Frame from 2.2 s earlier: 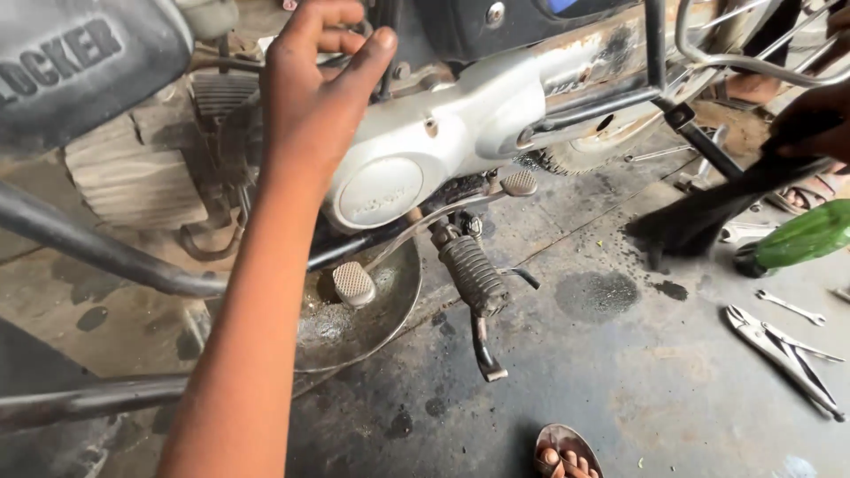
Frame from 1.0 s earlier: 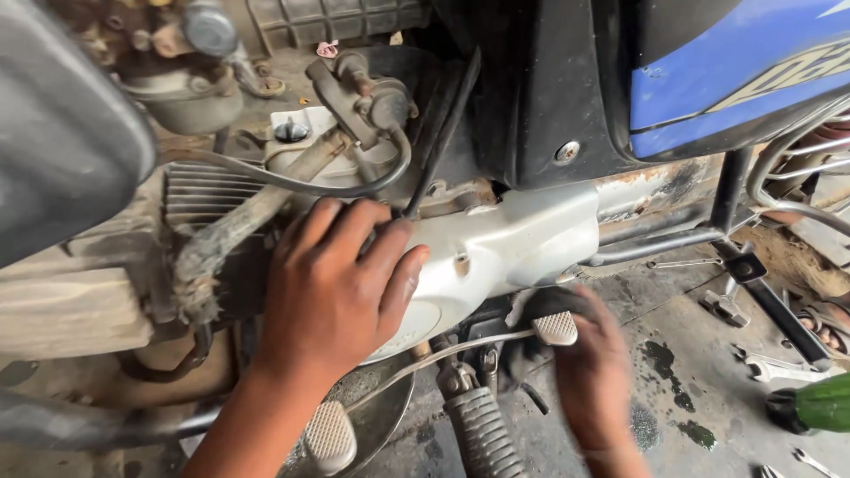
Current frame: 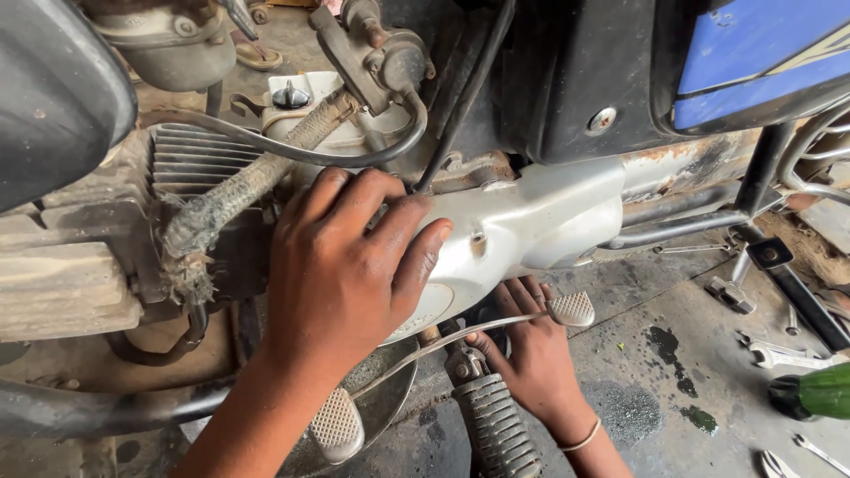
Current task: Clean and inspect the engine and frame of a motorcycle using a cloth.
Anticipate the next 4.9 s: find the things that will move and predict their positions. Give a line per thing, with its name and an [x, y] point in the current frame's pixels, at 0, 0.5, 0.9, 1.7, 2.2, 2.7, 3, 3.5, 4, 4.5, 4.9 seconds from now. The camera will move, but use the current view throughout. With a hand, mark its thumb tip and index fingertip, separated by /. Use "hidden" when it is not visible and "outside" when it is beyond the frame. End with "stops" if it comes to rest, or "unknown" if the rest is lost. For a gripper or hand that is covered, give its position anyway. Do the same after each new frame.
dark grey cleaning cloth: [486, 312] hidden hidden [485, 311] hidden hidden hidden hidden [467, 314] hidden hidden
left hand: [442, 226]/[421, 210] [441, 220]/[420, 211] [440, 220]/[424, 204] [443, 223]/[429, 206] [445, 214]/[430, 205] [445, 215]/[431, 204] [446, 214]/[433, 202] [455, 215]/[443, 195] [449, 218]/[442, 197] [447, 214]/[441, 196] [454, 217]/[448, 200]
right hand: [469, 335]/[497, 281] [464, 341]/[463, 295] [460, 344]/[445, 301] [483, 335]/[495, 292] [467, 330]/[464, 292] [462, 341]/[458, 305] [461, 337]/[455, 306] [466, 336]/[457, 304] [480, 341]/[471, 296] [474, 338]/[462, 290] [463, 331]/[455, 298]

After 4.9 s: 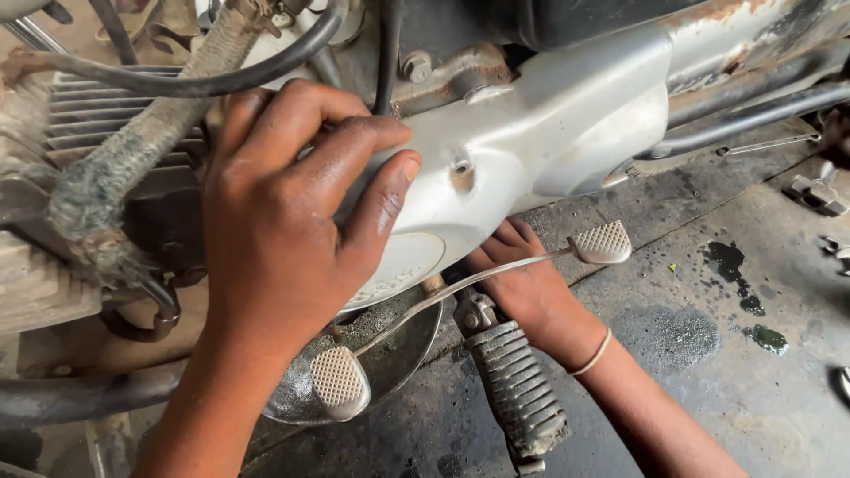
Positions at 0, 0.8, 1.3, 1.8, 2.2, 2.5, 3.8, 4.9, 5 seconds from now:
dark grey cleaning cloth: hidden [529, 248] [639, 419] [692, 411] [808, 477] [842, 458] [595, 281] [521, 236] [530, 230]
right hand: [467, 289]/[455, 252] [525, 315]/[513, 281] [710, 347]/[698, 338] [786, 415]/[795, 379] [816, 442]/[824, 396] [810, 430]/[809, 385] [601, 329]/[595, 288] [490, 266]/[528, 262] [495, 267]/[527, 266]

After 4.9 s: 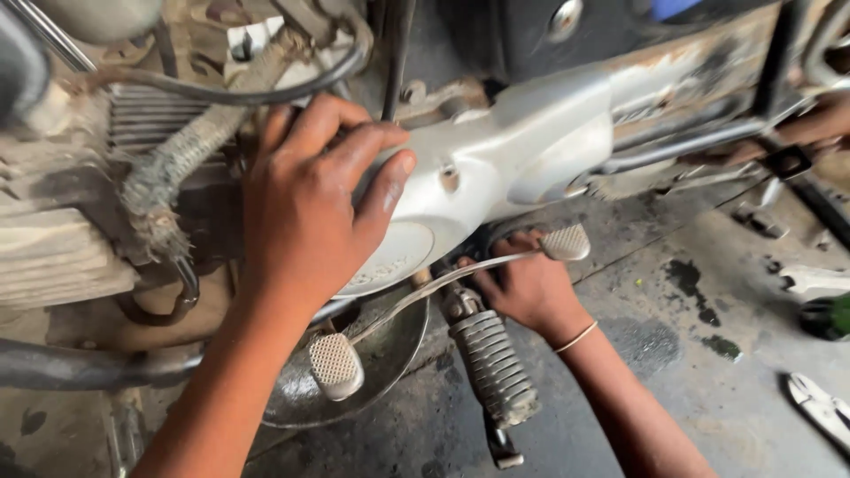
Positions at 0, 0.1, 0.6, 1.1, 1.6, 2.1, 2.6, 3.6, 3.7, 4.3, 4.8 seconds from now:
dark grey cleaning cloth: [494, 242] [502, 236] [493, 247] [499, 236] [503, 230] [592, 325] [721, 372] [631, 387] [643, 373] [725, 442] [707, 391]
left hand: [404, 158]/[394, 141] [404, 158]/[392, 140] [400, 163]/[391, 139] [407, 160]/[402, 138] [419, 162]/[418, 130] [422, 166]/[422, 137] [403, 165]/[398, 143] [403, 165]/[394, 159] [403, 162]/[397, 154] [398, 157]/[391, 141] [396, 170]/[391, 148]
right hand: [468, 267]/[501, 266] [472, 268]/[500, 268] [474, 276]/[507, 268] [471, 270]/[495, 263] [487, 249]/[495, 249] [638, 291]/[619, 293] [761, 341]/[742, 317] [746, 357]/[691, 345] [786, 368]/[698, 344] outside/[782, 362] outside/[798, 346]

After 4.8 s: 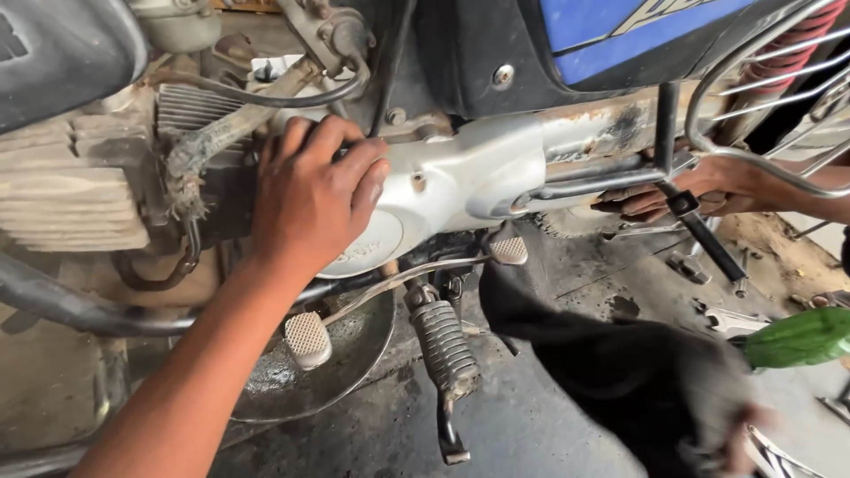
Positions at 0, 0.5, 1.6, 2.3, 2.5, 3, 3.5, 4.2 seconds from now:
dark grey cleaning cloth: [631, 374] [648, 327] [542, 265] [543, 266] [530, 265] [493, 174] [473, 188] [459, 177]
left hand: [381, 168]/[378, 152] [386, 171]/[383, 152] [395, 171]/[392, 154] [397, 175]/[389, 147] [396, 178]/[385, 151] [402, 180]/[389, 149] [407, 175]/[361, 90] [328, 146]/[294, 105]
right hand: [752, 382]/[697, 334] [707, 345]/[651, 293] [468, 247]/[505, 224] [495, 237]/[501, 237] [530, 235]/[523, 217] [409, 177]/[447, 137] [408, 176]/[418, 142] [411, 178]/[399, 159]

